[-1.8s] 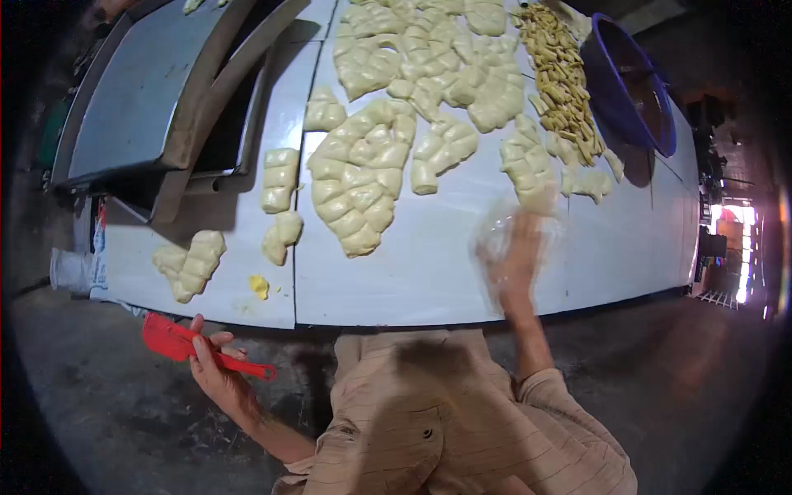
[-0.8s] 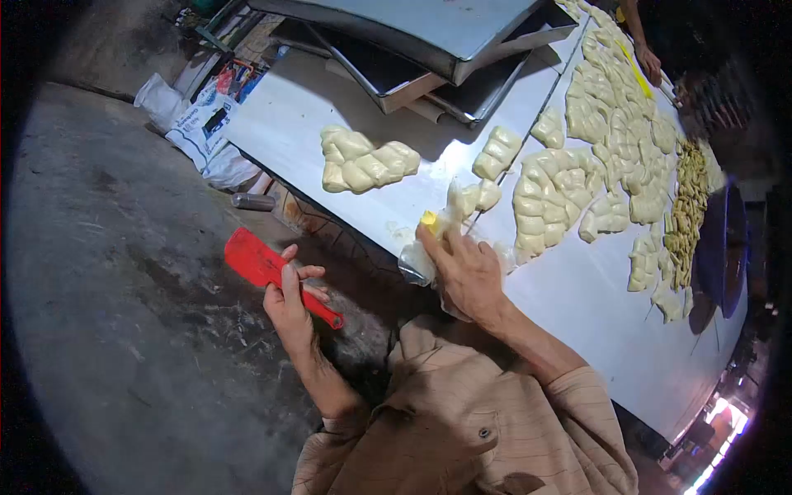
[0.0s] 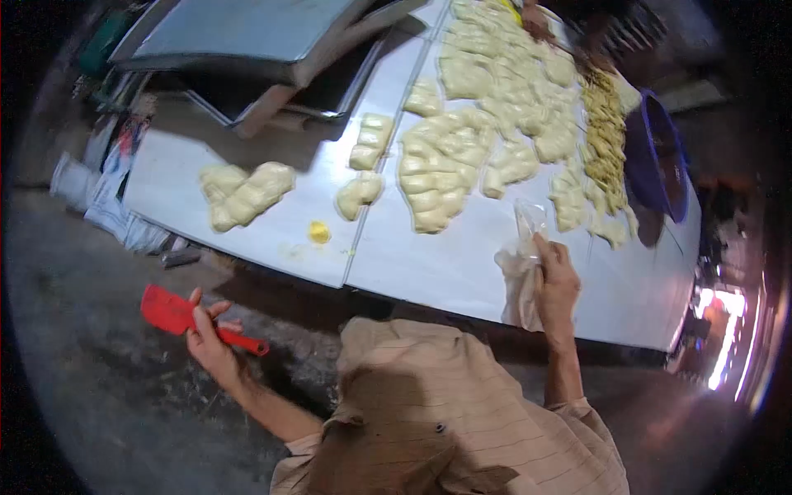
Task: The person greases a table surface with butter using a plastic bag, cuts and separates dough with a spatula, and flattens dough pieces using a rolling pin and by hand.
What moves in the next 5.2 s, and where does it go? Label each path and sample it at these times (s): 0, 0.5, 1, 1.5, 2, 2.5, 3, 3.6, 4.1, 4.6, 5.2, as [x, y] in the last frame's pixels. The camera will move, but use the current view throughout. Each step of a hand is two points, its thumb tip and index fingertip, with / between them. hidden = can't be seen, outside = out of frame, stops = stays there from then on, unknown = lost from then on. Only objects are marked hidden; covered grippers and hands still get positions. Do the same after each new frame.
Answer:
red plastic spatula: [198, 322] [215, 292] [232, 279] [228, 285] [270, 248] [271, 258] [269, 257] [304, 227] [314, 233] [375, 219] [631, 234]
clear plastic bag: [525, 262] [551, 288] [484, 231] [539, 234] [525, 265] [467, 238] [575, 251] [620, 290] [472, 243] [605, 267] [636, 258]
left hand: [193, 309]/[195, 291] [216, 280]/[216, 260] [238, 268]/[234, 246] [233, 273]/[230, 256] [284, 233]/[277, 214] [283, 243]/[275, 224] [279, 245]/[276, 229] [322, 212]/[312, 195] [331, 224]/[319, 200] [395, 212]/[384, 193] [635, 256]/[626, 250]
right hand: [533, 269]/[531, 238] [558, 289]/[562, 266] [430, 261]/[453, 220] [520, 238]/[538, 226] [507, 285]/[520, 261] [443, 281]/[448, 247] [545, 249]/[569, 240] [606, 291]/[615, 291] [436, 304]/[434, 269] [604, 279]/[609, 271] [622, 285]/[646, 262]

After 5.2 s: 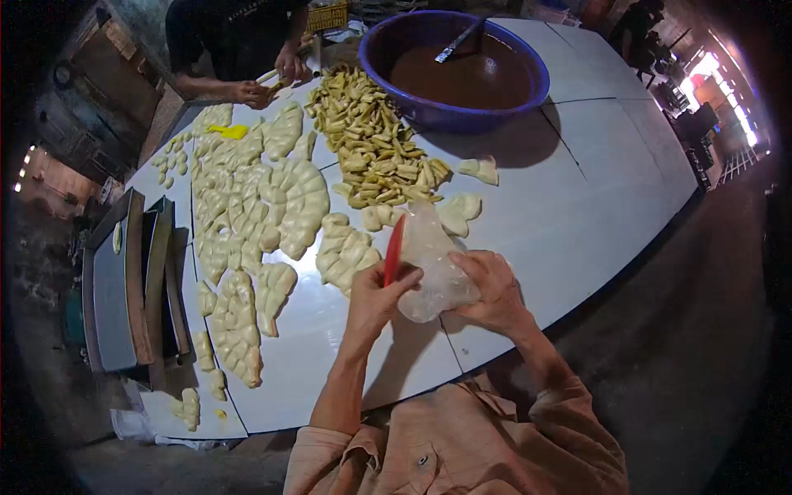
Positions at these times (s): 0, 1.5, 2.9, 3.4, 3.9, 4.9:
red plastic spatula: [394, 254] [387, 242] [409, 129] [376, 142] [354, 236] [375, 306]
clear plastic bag: [433, 266] [465, 260] [482, 152] [468, 152] stops
wedge-shaped dough scrap: [479, 170] [479, 170] [548, 155] [514, 170] [476, 187] [461, 219]
left hand: [418, 272]/[414, 267] [417, 258]/[406, 249] [421, 137]/[416, 140] [385, 131]/[385, 138] [353, 218]/[366, 215] [370, 278]/[396, 267]
right hand: [448, 306]/[452, 255] [493, 237]/[492, 235] [553, 158]/[551, 150] [480, 181]/[478, 171] [489, 176]/[483, 167] [470, 196]/[470, 195]

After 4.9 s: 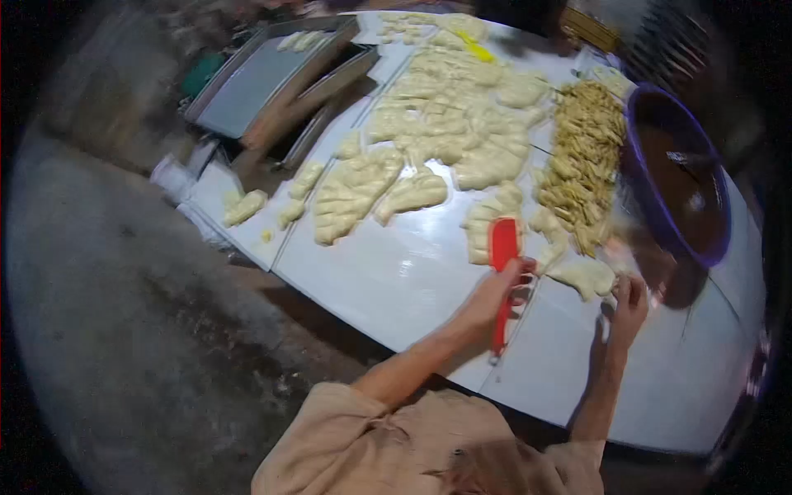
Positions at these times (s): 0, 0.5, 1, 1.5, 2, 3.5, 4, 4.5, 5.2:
red plastic spatula: [502, 282] [471, 258] [569, 318] [570, 328] stops
white rolling pin: hidden hidden hidden hidden hidden hidden [213, 176] [215, 220] [209, 185]
left hand: [517, 259]/[533, 270] [452, 279]/[460, 251] [229, 228]/[231, 223] [231, 201]/[228, 191] [222, 183]/[224, 175] [235, 166]/[230, 165] [212, 183]/[207, 178] [204, 233]/[204, 220] [206, 187]/[205, 186]
right hand: [625, 277]/[622, 277] [462, 284]/[459, 280] [549, 327]/[568, 330] [304, 199]/[306, 194] [261, 186]/[262, 181] [261, 261]/[262, 243] [235, 210]/[233, 200] [231, 226]/[239, 216] [356, 208]/[363, 215]

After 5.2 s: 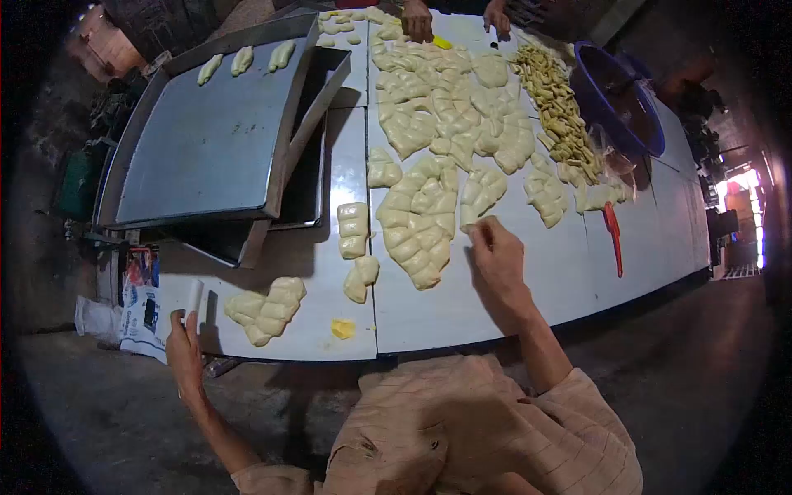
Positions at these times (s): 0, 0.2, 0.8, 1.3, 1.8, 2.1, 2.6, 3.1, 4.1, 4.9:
white rolling pin: [193, 309] [198, 281] [193, 295] stops
short segmented dough strip: [353, 230] [353, 230] [353, 230] [360, 230] [367, 222] [367, 222] [364, 226] [354, 235] stops
pale dough piece: hidden hidden hidden hidden hidden [372, 213] [469, 221] [496, 292] [510, 293] [505, 286]
small dough chunk: [469, 218] [469, 218] [469, 218] [469, 218] [469, 218] [469, 218] [469, 218] [469, 218] [472, 223] [542, 292]
left hand: [191, 314]/[183, 314] [197, 287]/[186, 280] [241, 287]/[231, 278] [359, 235]/[344, 222] [370, 228]/[359, 209] [367, 231]/[354, 190] [355, 223]/[351, 208] [424, 268]/[407, 235] [512, 335]/[510, 296] [474, 223]/[479, 200]
right hand: [472, 230]/[476, 234] [474, 226]/[485, 210] [397, 226]/[401, 211] [366, 200]/[367, 192] [374, 213]/[374, 195] [374, 227]/[369, 213] [467, 236]/[463, 223] [500, 284]/[498, 275] [483, 238]/[489, 217] [552, 291]/[537, 275]

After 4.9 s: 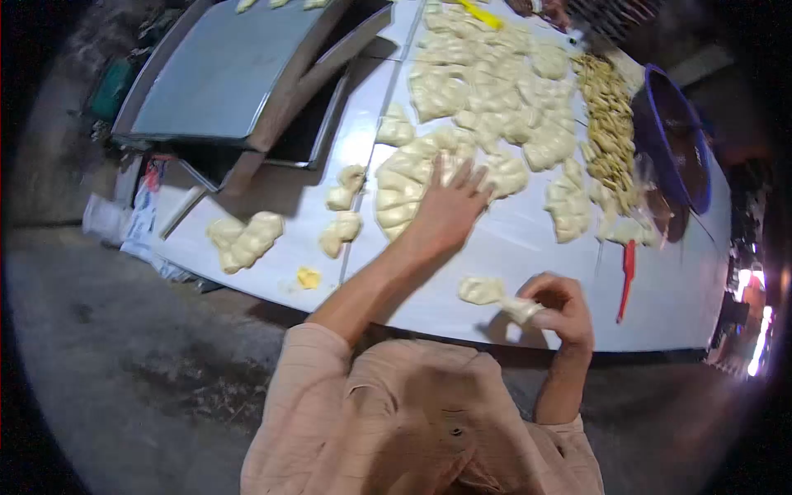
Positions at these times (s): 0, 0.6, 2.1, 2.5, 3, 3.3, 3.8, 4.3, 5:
white rolling pin: [183, 213] [185, 205] [482, 272] [486, 243] [482, 290] [479, 318] [492, 245] [562, 200] [577, 216]
pale dough piece: [480, 290] hidden [487, 283] [485, 266] [486, 274] [477, 282] [483, 280] [485, 269] [485, 269]
left hand: [477, 210]/[490, 187] [187, 221]/[176, 204] [468, 248]/[463, 214] [477, 206]/[477, 168] [478, 284]/[482, 249] [471, 337]/[473, 301] [487, 210]/[485, 178] [480, 249]/[482, 213] [513, 194]/[527, 166]
right hand: [529, 315]/[520, 291] [397, 155]/[399, 143] [518, 255]/[524, 228] [503, 255]/[515, 219] [500, 294]/[508, 259] [495, 331]/[503, 307] [518, 211]/[532, 182] [575, 229]/[583, 207] [523, 188]/[529, 181]

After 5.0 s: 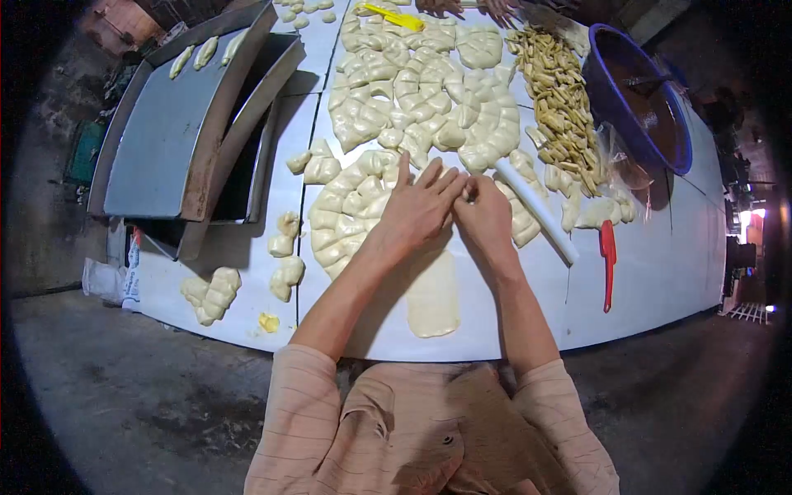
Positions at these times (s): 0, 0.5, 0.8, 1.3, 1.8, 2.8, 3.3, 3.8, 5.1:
white rolling pin: [536, 210] [536, 210] [536, 210] [536, 210] [536, 210] [513, 285] [520, 290] [506, 250] [508, 290]
pale dough piece: hidden [466, 196] [523, 258] [518, 299] [508, 296] [518, 292] [517, 282] [515, 271] [516, 287]
left hand: [448, 207]/[457, 174] [440, 201]/[451, 164] [440, 199]/[448, 160] [492, 297]/[491, 275] [520, 332]/[513, 299] [505, 301]/[490, 271] [501, 291]/[493, 260] [491, 215]/[474, 182] [506, 291]/[485, 261]
right hand: [462, 196]/[470, 187] [455, 202]/[460, 193] [522, 266]/[521, 248] [518, 304]/[515, 288] [516, 331]/[517, 288] [544, 280]/[540, 256] [539, 301]/[541, 278] [526, 223]/[531, 190] [531, 284]/[536, 248]

